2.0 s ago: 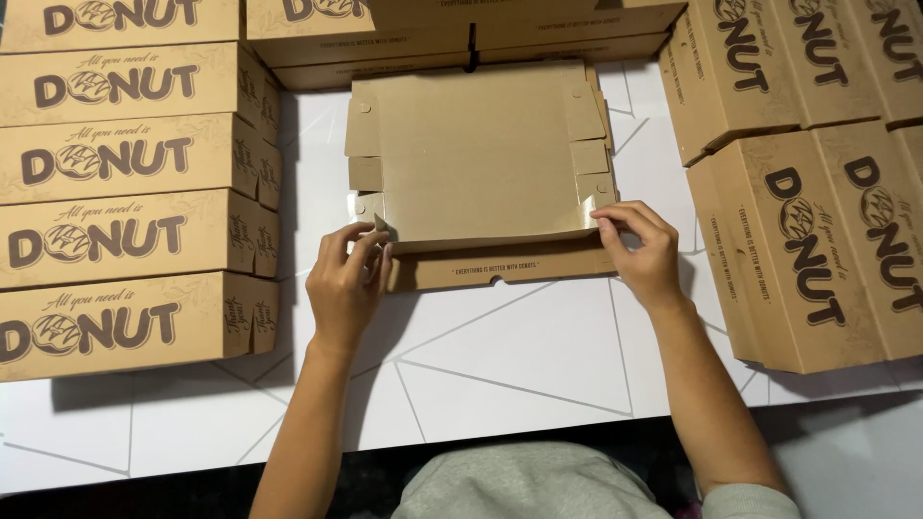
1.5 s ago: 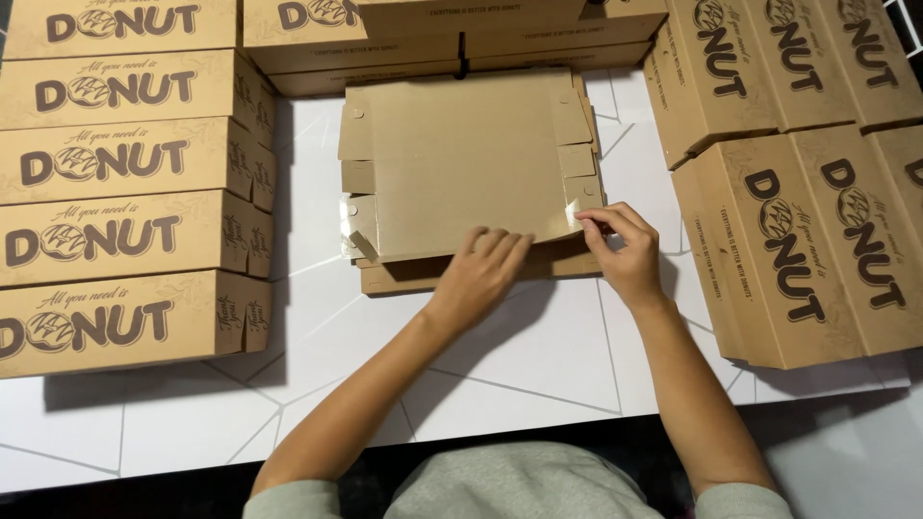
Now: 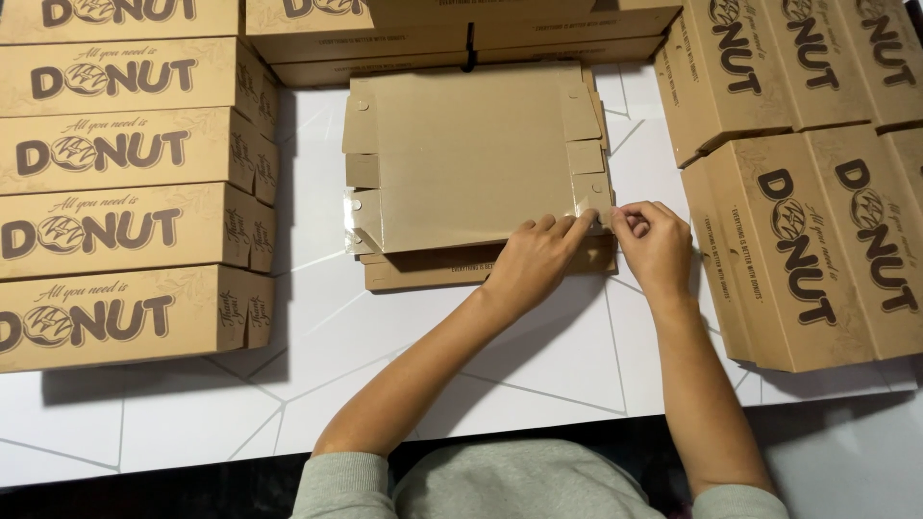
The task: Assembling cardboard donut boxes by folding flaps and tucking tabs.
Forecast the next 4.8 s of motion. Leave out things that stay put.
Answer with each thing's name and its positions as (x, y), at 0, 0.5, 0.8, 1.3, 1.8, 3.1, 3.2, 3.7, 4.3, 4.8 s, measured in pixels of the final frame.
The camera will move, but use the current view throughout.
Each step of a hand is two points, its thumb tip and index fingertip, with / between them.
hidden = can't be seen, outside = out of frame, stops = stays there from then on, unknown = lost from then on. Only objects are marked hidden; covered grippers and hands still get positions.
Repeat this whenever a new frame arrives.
left hand: (564, 242)/(587, 218) (571, 243)/(585, 219) (575, 245)/(584, 216) (575, 246)/(580, 217) (575, 245)/(582, 217) (570, 243)/(581, 224) (573, 244)/(583, 226) (534, 247)/(543, 226) (357, 234)/(348, 246) (374, 227)/(381, 241)
right hand: (617, 216)/(622, 217) (613, 212)/(619, 227) (603, 213)/(600, 214) (600, 212)/(593, 216) (600, 215)/(594, 222) (597, 216)/(593, 227) (593, 215)/(589, 229) (586, 227)/(587, 244) (556, 237)/(562, 234) (431, 259)/(419, 240)

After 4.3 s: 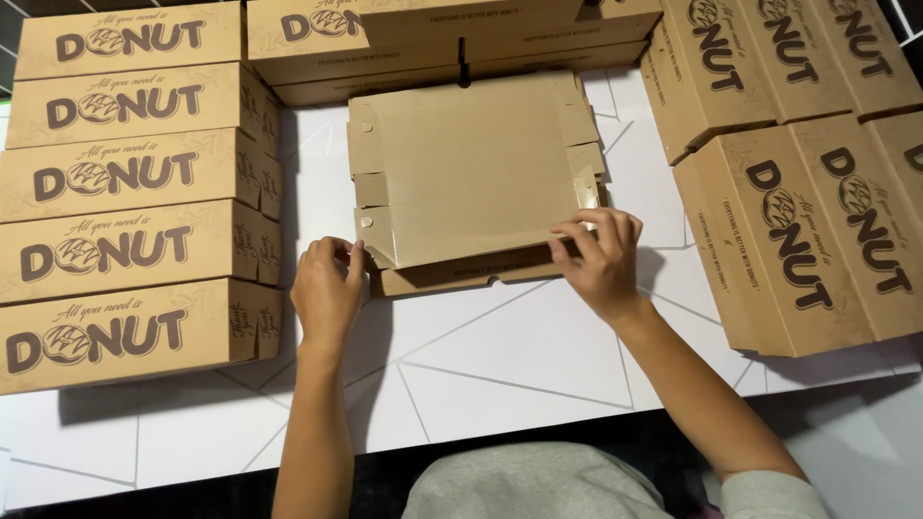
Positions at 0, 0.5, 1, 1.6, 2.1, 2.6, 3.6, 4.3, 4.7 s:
left hand: (358, 243)/(349, 255) (373, 235)/(381, 248) (381, 241)/(390, 253) (381, 242)/(394, 252) (390, 240)/(394, 248) (384, 247)/(373, 235) (381, 248)/(376, 243) (382, 243)/(376, 244) (385, 224)/(378, 244)
right hand: (551, 236)/(556, 233) (430, 263)/(418, 245) (414, 260)/(393, 240) (415, 262)/(396, 243) (416, 263)/(396, 248) (582, 184)/(592, 164) (583, 228)/(578, 177) (586, 222)/(579, 178) (575, 214)/(576, 173)

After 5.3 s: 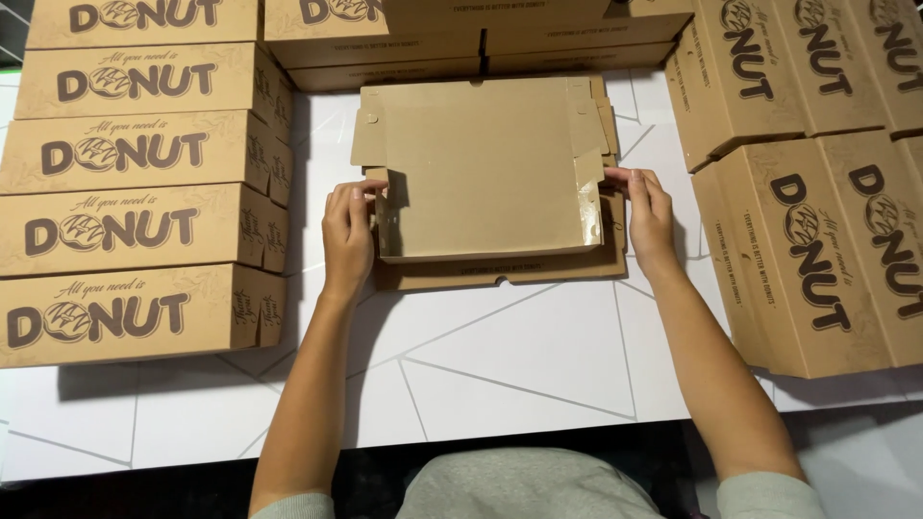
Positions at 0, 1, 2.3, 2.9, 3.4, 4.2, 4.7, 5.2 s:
brown cardboard donut box: (483, 169) (490, 176) (493, 200) (489, 176) (489, 182) (467, 172) (449, 173) (445, 175)
left hand: (352, 186)/(384, 181) (403, 181)/(366, 165) (380, 174)/(396, 167) (393, 180)/(406, 198) (389, 179)/(395, 203) (348, 177)/(298, 155) (539, 211)/(543, 188) (532, 204)/(534, 196)
right hand: (637, 169)/(606, 167) (570, 151)/(596, 157) (587, 160)/(567, 162) (594, 156)/(595, 178) (580, 159)/(581, 181) (565, 175)/(564, 169) (547, 185)/(551, 184) (544, 186)/(558, 194)

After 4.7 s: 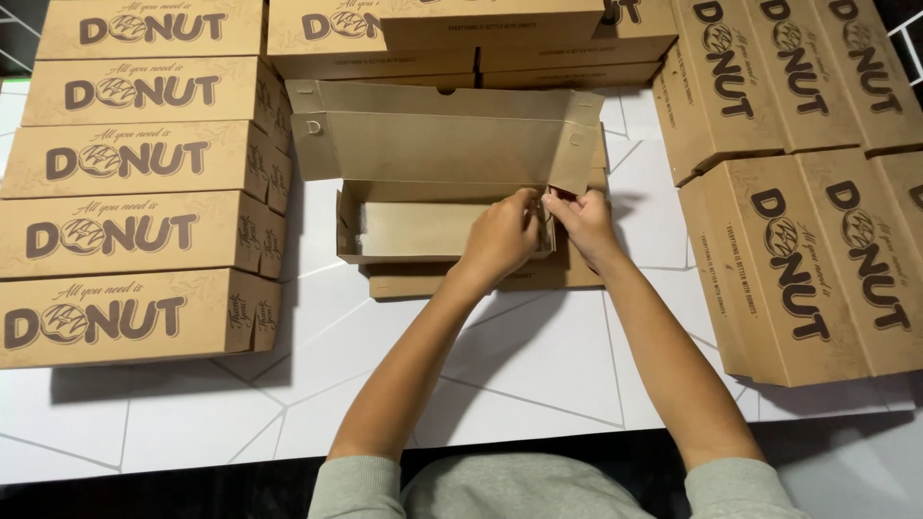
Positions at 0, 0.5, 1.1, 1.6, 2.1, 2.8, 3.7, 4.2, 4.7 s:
brown cardboard donut box: (446, 182) (442, 184) (437, 182) (439, 181) (436, 178) (452, 173) (466, 177) (485, 200) (490, 210)
left hand: (533, 219)/(537, 197) (527, 213)/(528, 205) (527, 214)/(526, 208) (529, 213)/(527, 207) (535, 220)/(532, 209) (555, 233)/(548, 202) (350, 196)/(350, 202) (386, 212)/(382, 213) (397, 221)/(394, 219)
right hand: (541, 195)/(546, 194) (539, 196)/(552, 204) (543, 188)/(551, 183) (541, 188)/(548, 183) (547, 185)/(550, 188) (548, 189)/(565, 174) (561, 190)/(581, 171) (453, 226)/(461, 209) (410, 220)/(422, 213)

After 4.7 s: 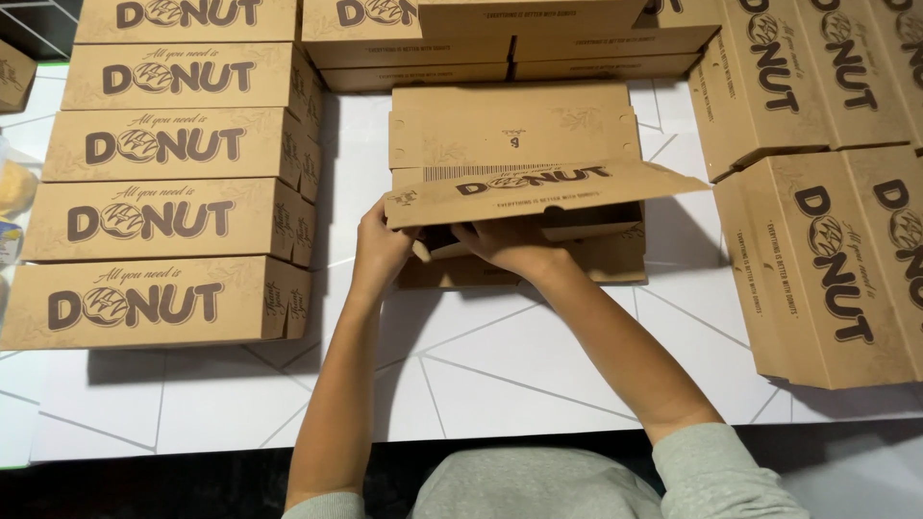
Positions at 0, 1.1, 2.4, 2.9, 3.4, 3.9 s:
brown cardboard donut box: (522, 202) (520, 207) (520, 209) (507, 209) (500, 167) (503, 173)
left hand: (427, 211)/(423, 209) (411, 215)/(415, 210) (417, 213)/(422, 210) (407, 213)/(399, 199) (392, 211)/(375, 172) (391, 205)/(350, 155)
right hand: (444, 210)/(453, 204) (455, 216)/(472, 208) (462, 231)/(487, 223) (501, 230)/(527, 222) (620, 125)/(631, 105) (608, 131)/(618, 107)

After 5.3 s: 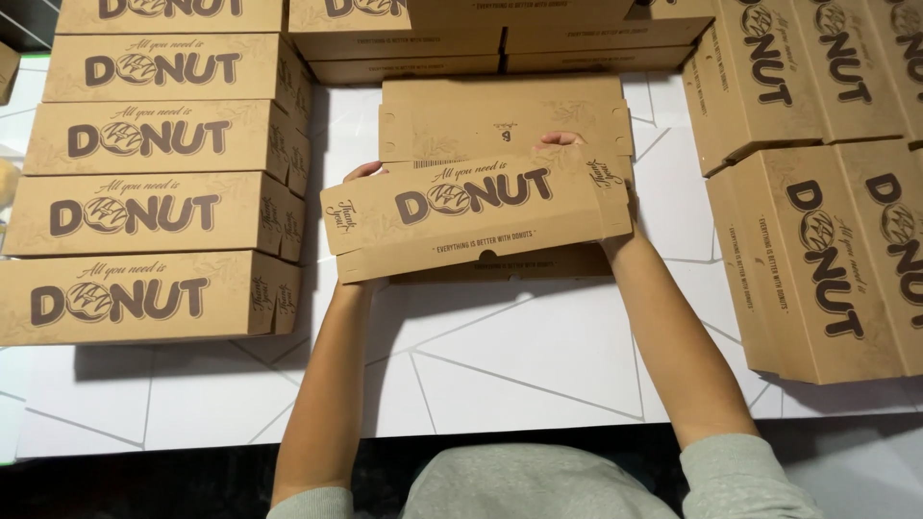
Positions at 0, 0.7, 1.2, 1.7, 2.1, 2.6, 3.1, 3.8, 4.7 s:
brown cardboard donut box: (477, 213) (480, 215) (488, 162) (498, 153) (458, 149) (417, 151) (422, 152) (427, 139) (422, 138)
left hand: (389, 187)/(377, 163) (378, 184)/(371, 162) (369, 190)/(339, 154) (415, 142)/(345, 100) (530, 169)/(533, 126) (531, 165)/(514, 166) (514, 174)/(513, 173) (540, 169)/(521, 164) (520, 178)/(515, 173)
right hand: (552, 160)/(544, 131) (581, 162)/(570, 124) (611, 122)/(622, 119) (635, 125)/(622, 114) (593, 126)/(601, 118) (541, 172)/(533, 173) (536, 165)/(546, 139) (532, 168)/(529, 150) (541, 178)/(545, 168)

